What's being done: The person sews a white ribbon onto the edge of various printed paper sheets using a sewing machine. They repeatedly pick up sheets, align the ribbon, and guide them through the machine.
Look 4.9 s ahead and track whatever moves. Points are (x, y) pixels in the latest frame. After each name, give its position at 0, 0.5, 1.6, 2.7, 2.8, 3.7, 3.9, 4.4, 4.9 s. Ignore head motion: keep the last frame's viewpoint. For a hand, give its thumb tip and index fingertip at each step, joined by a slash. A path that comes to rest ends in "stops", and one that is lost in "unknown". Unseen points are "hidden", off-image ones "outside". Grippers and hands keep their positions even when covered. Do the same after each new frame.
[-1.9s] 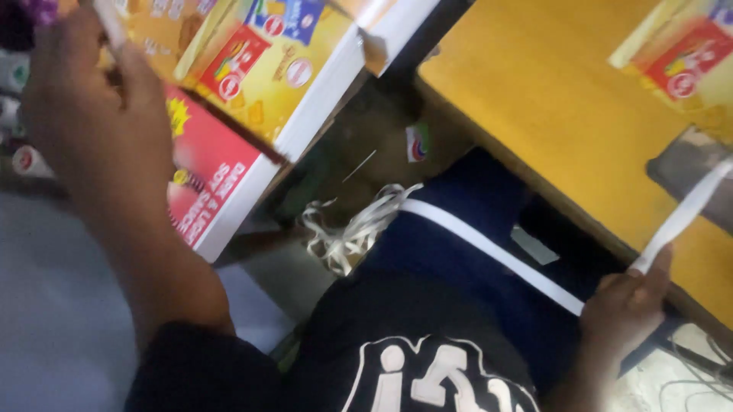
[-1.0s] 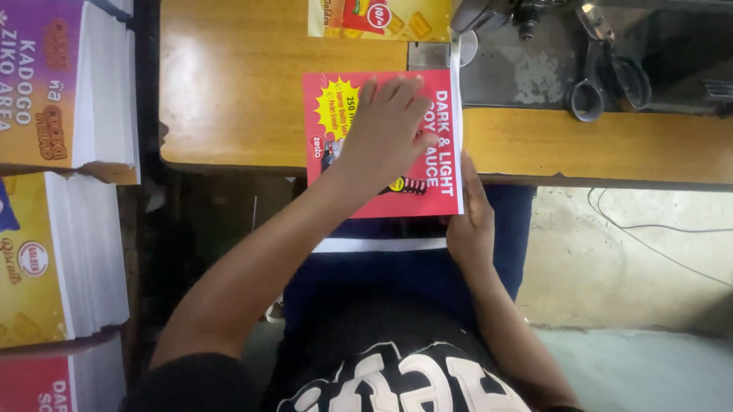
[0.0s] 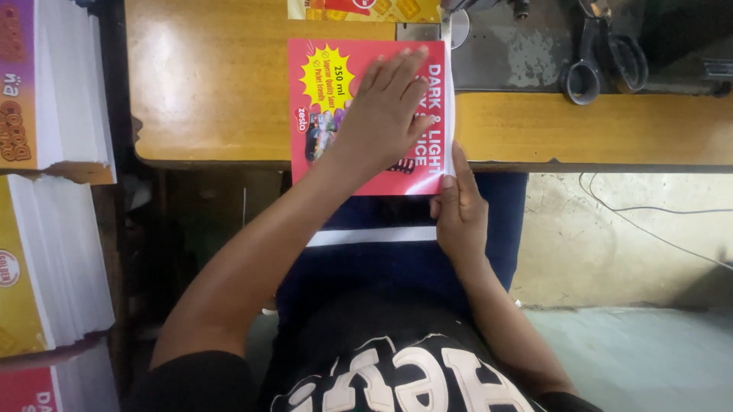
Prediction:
red soy sauce printed sheet: (368, 118) (370, 117) (365, 90) (364, 86) (364, 84) (364, 35) (363, 21) outside outside
white ribbon: (449, 154) (448, 141) (445, 124) (446, 165) (446, 172) (445, 110) (445, 95) (447, 77) (449, 68)
left hand: (433, 121)/(425, 88) (437, 108)/(451, 79) (447, 102)/(441, 69) (450, 143)/(446, 98) (448, 152)/(445, 112) (422, 115)/(437, 111) (422, 99)/(438, 96) (424, 55)/(439, 51) (429, 51)/(445, 41)
right hand: (447, 180)/(455, 147) (447, 185)/(454, 151) (448, 163)/(449, 132) (448, 197)/(450, 162) (448, 201)/(449, 165) (453, 154)/(446, 118) (453, 134)/(444, 100) (452, 97)/(445, 61) (454, 82)/(447, 60)

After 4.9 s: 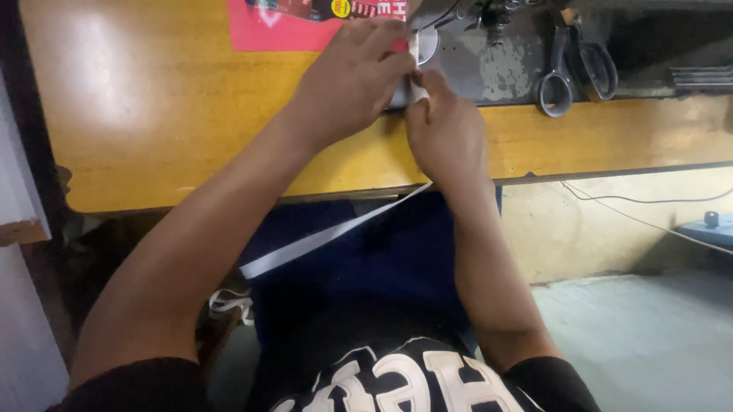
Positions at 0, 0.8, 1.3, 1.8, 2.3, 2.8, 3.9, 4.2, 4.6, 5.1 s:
red soy sauce printed sheet: (312, 18) (318, 48) (320, 41) (320, 41) (320, 41) (320, 41) hidden hidden hidden hidden
white ribbon: (418, 92) (421, 167) (422, 192) (421, 172) (419, 161) (419, 155) (420, 184) (419, 170) (417, 132) (415, 90)
left hand: (395, 74)/(413, 63) (428, 120)/(418, 96) (431, 169)/(420, 140) (429, 181)/(421, 144) (428, 149)/(418, 111) (420, 158)/(422, 141) (434, 196)/(423, 163) (419, 168)/(423, 151) (392, 126)/(417, 114) (385, 88)/(410, 71)
right hand: (425, 107)/(415, 80) (432, 227)/(424, 186) (422, 235)/(425, 197) (428, 237)/(426, 197) (426, 211)/(424, 172) (420, 206)/(421, 164) (428, 232)/(423, 201) (425, 219)/(421, 183) (431, 182)/(420, 144) (424, 135)/(417, 100)

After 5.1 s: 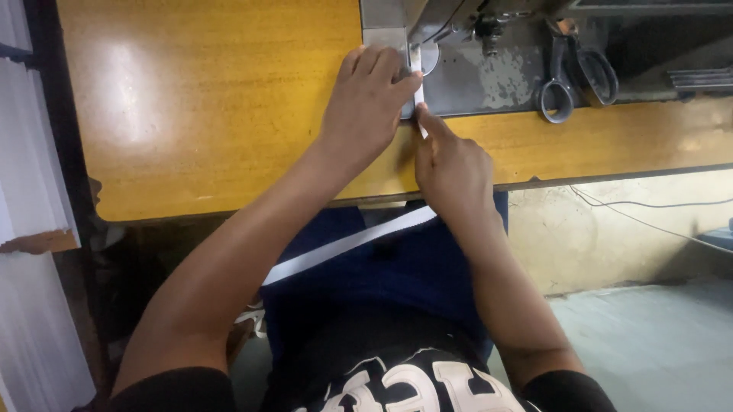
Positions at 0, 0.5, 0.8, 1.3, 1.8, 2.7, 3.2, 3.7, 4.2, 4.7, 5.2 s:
white ribbon: (419, 101) (419, 87) (418, 80) (426, 125) (421, 116) (428, 116) (425, 116) (428, 121) (417, 164) (432, 199) (424, 164)
black-handled scissors: (573, 69) (573, 69) (573, 69) (573, 69) (558, 62) (527, 13) (544, 30) (563, 48) (584, 68) stops
left hand: (391, 99)/(414, 82) (396, 88)/(414, 82) (391, 61)/(399, 55) outside outside outside outside outside (431, 199)/(414, 169) (421, 288)/(397, 281) (438, 145)/(432, 101)
right hand: (429, 142)/(421, 110) (427, 118)/(419, 91) (426, 106)/(416, 77) (490, 95)/(484, 93) (559, 101)/(568, 94) (551, 84)/(555, 54) unknown

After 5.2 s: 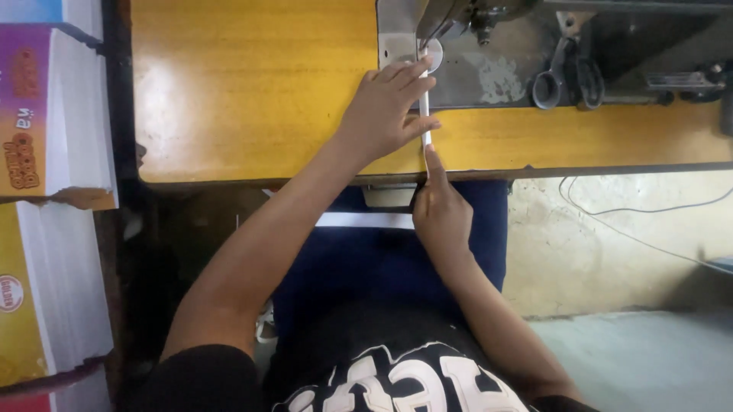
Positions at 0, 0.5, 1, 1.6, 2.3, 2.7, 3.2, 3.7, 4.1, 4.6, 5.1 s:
white ribbon: (427, 140) (429, 153) (430, 163) (428, 139) (426, 117) (434, 133) (442, 164) (436, 169) (410, 167) (452, 170) (441, 170)
left hand: (440, 122)/(435, 85) (436, 128)/(432, 90) (443, 173)/(429, 140) (437, 146)/(428, 117) (430, 112)/(428, 86) (444, 120)/(434, 96) (443, 174)/(445, 160) (415, 246)/(423, 213) (297, 259)/(295, 250) unknown
right hand: (432, 190)/(432, 151) (431, 198)/(432, 165) (433, 218)/(430, 183) (434, 190)/(430, 157) (431, 158)/(428, 124) (431, 182)/(435, 143) (443, 215)/(445, 178) (433, 219)/(450, 182) (437, 221)/(455, 180) (450, 219)/(456, 182) (437, 222)/(450, 182)

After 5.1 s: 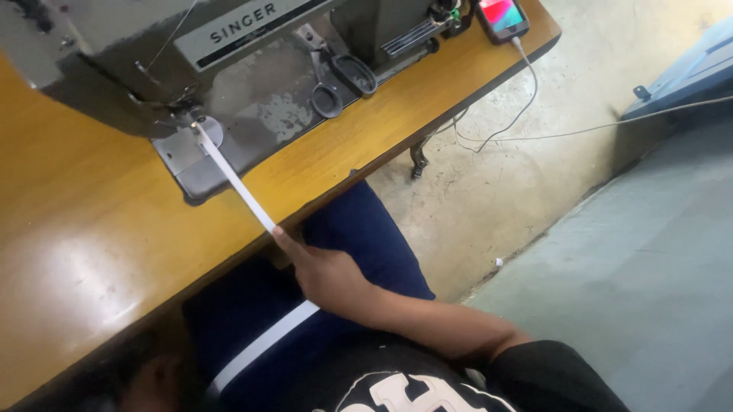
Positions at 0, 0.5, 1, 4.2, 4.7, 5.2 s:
white ribbon: (269, 224) (268, 222) (268, 222) (276, 210) (251, 227) (274, 240)
red and white tomato paste printed sheet: hidden hidden hidden hidden (174, 251) (167, 229)
left hand: (173, 358)/(161, 350) (195, 335)/(185, 329) (214, 337)/(211, 326) unknown
right hand: (301, 266)/(279, 231) (303, 266)/(280, 229) (298, 267)/(281, 229) (294, 261)/(285, 226) (270, 263)/(256, 231) (287, 257)/(279, 226)

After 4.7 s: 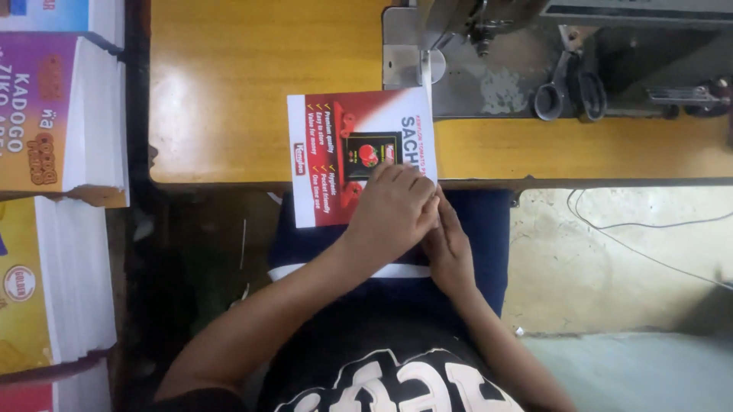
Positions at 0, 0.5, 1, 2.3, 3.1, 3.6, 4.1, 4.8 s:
white ribbon: (433, 177) (433, 199) (433, 185) (430, 175) (431, 174) (428, 170) (427, 165) (428, 117)
red and white tomato paste printed sheet: (362, 157) (361, 134) (361, 133) (357, 127) (358, 96) (357, 97) (357, 86) (356, 46)
left hand: (441, 203)/(431, 192) (420, 184)/(421, 160) (418, 147)/(444, 111) (435, 159)/(426, 124) (434, 129)/(428, 95) (433, 150)/(429, 124) (416, 166)/(423, 157) (409, 113)/(422, 106)
right hand: (431, 218)/(431, 183) (438, 222)/(442, 190) (438, 228)/(436, 194) (429, 220)/(434, 185) (430, 188)/(436, 159) (429, 219)/(433, 178) (434, 211)/(430, 171) (433, 150)/(431, 119)

